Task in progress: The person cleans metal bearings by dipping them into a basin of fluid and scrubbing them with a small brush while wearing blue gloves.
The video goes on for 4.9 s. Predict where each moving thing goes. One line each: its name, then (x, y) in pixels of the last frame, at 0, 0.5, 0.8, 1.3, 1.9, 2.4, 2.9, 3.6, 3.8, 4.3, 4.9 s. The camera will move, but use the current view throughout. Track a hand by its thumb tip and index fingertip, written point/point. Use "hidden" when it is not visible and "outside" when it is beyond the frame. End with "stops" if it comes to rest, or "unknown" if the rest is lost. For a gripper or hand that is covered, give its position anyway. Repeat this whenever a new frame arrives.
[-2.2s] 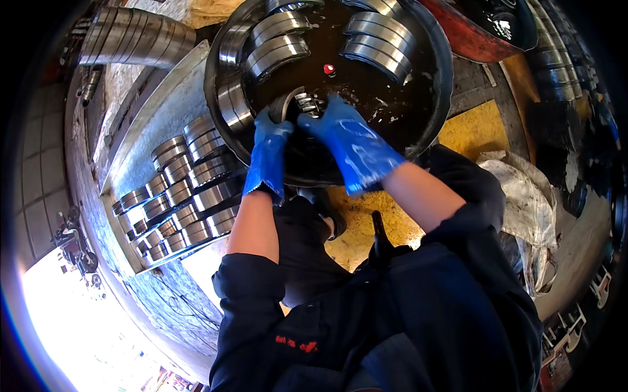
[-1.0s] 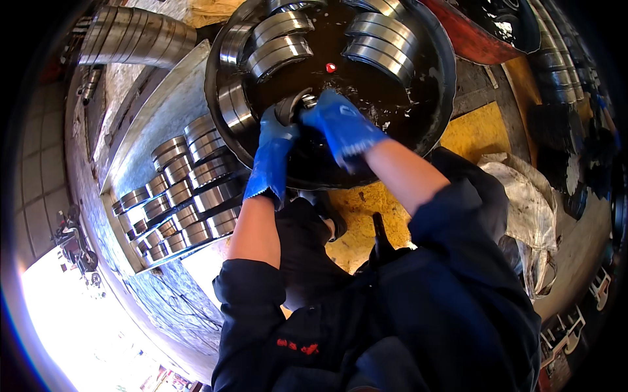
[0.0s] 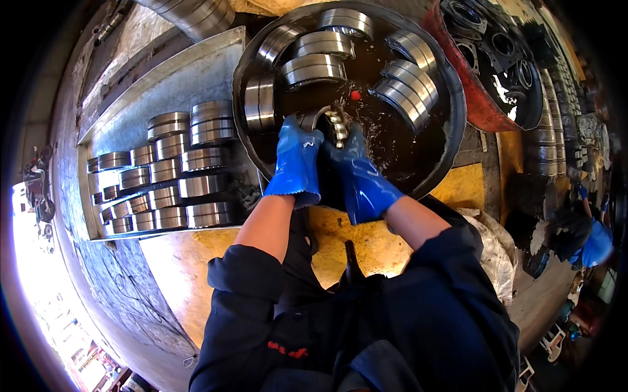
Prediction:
steel roller bearing: (326, 127) (319, 123) (316, 124) (318, 124) (315, 123) (312, 124) (320, 125) (324, 121) (321, 124) (324, 121) (328, 126)
left hand: (311, 133)/(292, 118) (311, 131)/(295, 121) (310, 131)/(290, 120) (317, 136)/(293, 120) (316, 133)/(293, 120) (311, 132)/(289, 122) (316, 134)/(296, 122) (325, 130)/(305, 119) (311, 135)/(292, 123) (319, 133)/(299, 120) (319, 134)/(296, 118)
right hand: (321, 141)/(341, 125) (322, 130)/(336, 118) (323, 132)/(325, 126) (326, 138)/(337, 126) (323, 136)/(329, 129) (320, 133)/(330, 125) (328, 139)/(347, 127) (328, 127)/(333, 118) (315, 142)/(334, 123) (322, 131)/(335, 122) (329, 136)/(348, 123)

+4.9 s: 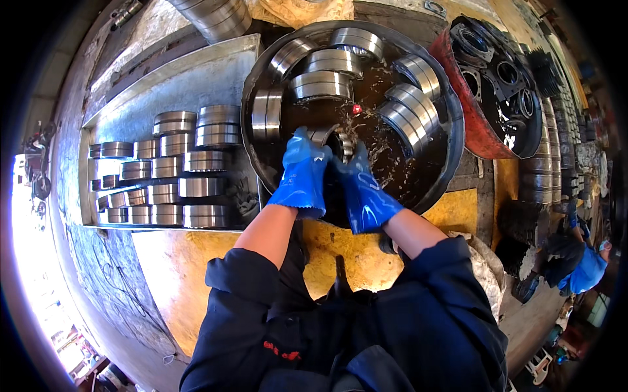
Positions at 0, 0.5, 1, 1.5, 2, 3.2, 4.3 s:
right hand: (332, 151)/(352, 140) (332, 151)/(353, 136) (329, 145)/(343, 136) (325, 144)/(333, 134) (325, 142)/(332, 130) (327, 157)/(345, 143) (352, 195)/(357, 191)

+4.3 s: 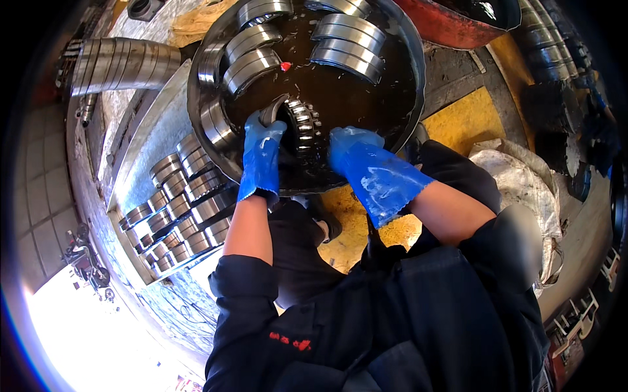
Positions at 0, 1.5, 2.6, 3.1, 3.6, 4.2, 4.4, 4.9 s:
steel roller bearing: (292, 123) (282, 133) (286, 127) (298, 129) (307, 125) (297, 127) (284, 134) (295, 119)
small brush with red-tipped handle: (286, 67) (286, 67) (286, 67) (286, 67) (286, 67) (286, 67) (286, 67) (308, 71)
left hand: (277, 124)/(261, 114) (272, 140)/(252, 120) (285, 135)/(275, 114) (289, 139)/(284, 118) (291, 139)/(298, 118) (286, 136)/(297, 114) (287, 131)/(283, 121) (312, 146)/(274, 127)
right hand: (334, 152)/(340, 145) (322, 173)/(310, 151) (315, 128)/(324, 126) unknown

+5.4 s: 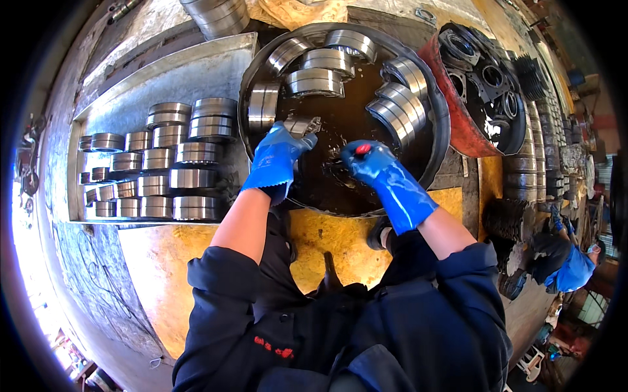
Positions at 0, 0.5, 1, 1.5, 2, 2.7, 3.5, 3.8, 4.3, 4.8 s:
steel roller bearing: (300, 132) (296, 133) (301, 133) (302, 126) (318, 126) (321, 135) (317, 121) (310, 117) (305, 116) (323, 135)
small brush with red-tipped handle: (353, 155) (314, 165) (331, 147) (313, 165) (326, 148) (358, 148) (322, 156) (330, 153) (311, 148) (376, 134)
left hand: (314, 140)/(284, 133) (311, 138)/(284, 128) (310, 139)/(289, 128) (315, 131)/(290, 119) (323, 144)/(296, 123) (338, 149)/(315, 130) (326, 135)/(294, 116) (321, 125)/(290, 113) (314, 126)/(282, 114) (326, 155)/(312, 119)
right hand: (340, 159)/(346, 157) (314, 166)/(310, 159) (335, 131)/(327, 143) (313, 165)/(314, 161) (313, 150)/(311, 146) (334, 152)/(325, 148) (321, 158)/(319, 142) (322, 163)/(314, 147) (316, 150)/(314, 144) (378, 130)/(374, 131)

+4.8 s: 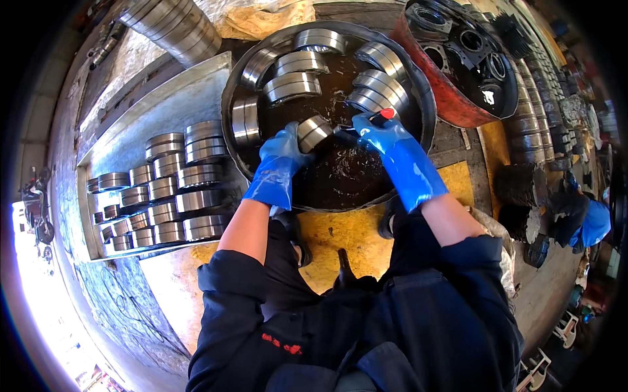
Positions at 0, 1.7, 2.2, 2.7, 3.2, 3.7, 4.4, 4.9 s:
steel roller bearing: (313, 134) (299, 151) (312, 140) (333, 135) (341, 135) (361, 128) (341, 137) (358, 152)
small brush with red-tipped handle: (361, 123) hidden (332, 141) (314, 171) (373, 120) (369, 114) (319, 132) (310, 142)
left hand: (320, 154)/(300, 121) (277, 184)/(269, 149) (299, 146)/(296, 126) (270, 130)/(266, 127) (308, 142)/(317, 131) (330, 133)/(340, 121) (337, 132)/(325, 128) (329, 148)/(342, 137)
right hand: (364, 119)/(362, 121) (354, 163)/(353, 159) (332, 143)/(327, 133) (309, 159)/(311, 162) (365, 123)/(365, 115) (353, 121)/(348, 107) (322, 137)/(311, 131) (306, 149)/(303, 144)

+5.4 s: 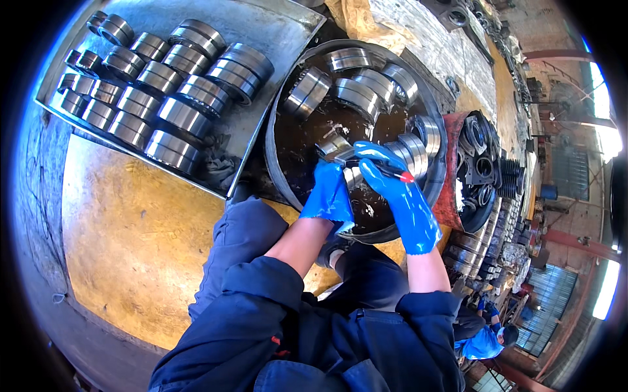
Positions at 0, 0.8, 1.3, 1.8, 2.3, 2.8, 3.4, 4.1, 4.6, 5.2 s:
steel roller bearing: (351, 174) (368, 190) (367, 190) (362, 173) (346, 163) (334, 146) (335, 145) (329, 143) (317, 144) (335, 146)
small brush with red-tipped handle: (365, 161) (348, 154) (391, 165) (383, 189) (394, 196) (387, 178) (361, 148) (365, 162) (358, 175) (329, 162)
left hand: (345, 152)/(355, 145) (373, 194)/(379, 183) (362, 202)/(372, 198) (380, 170)/(384, 170) (348, 187)/(346, 150) (340, 175)/(334, 142) (336, 169)/(338, 154) (310, 136)/(333, 126) (302, 132)/(328, 129) (344, 145)/(337, 138)
right hand: (362, 164)/(360, 152) (341, 150)/(340, 155) (381, 165)/(376, 162) (371, 173)/(369, 174) (383, 193)/(374, 191) (392, 174)/(382, 172) (360, 145)/(350, 148) (359, 169)/(346, 165) (355, 173)/(346, 164) (337, 160)/(337, 155)

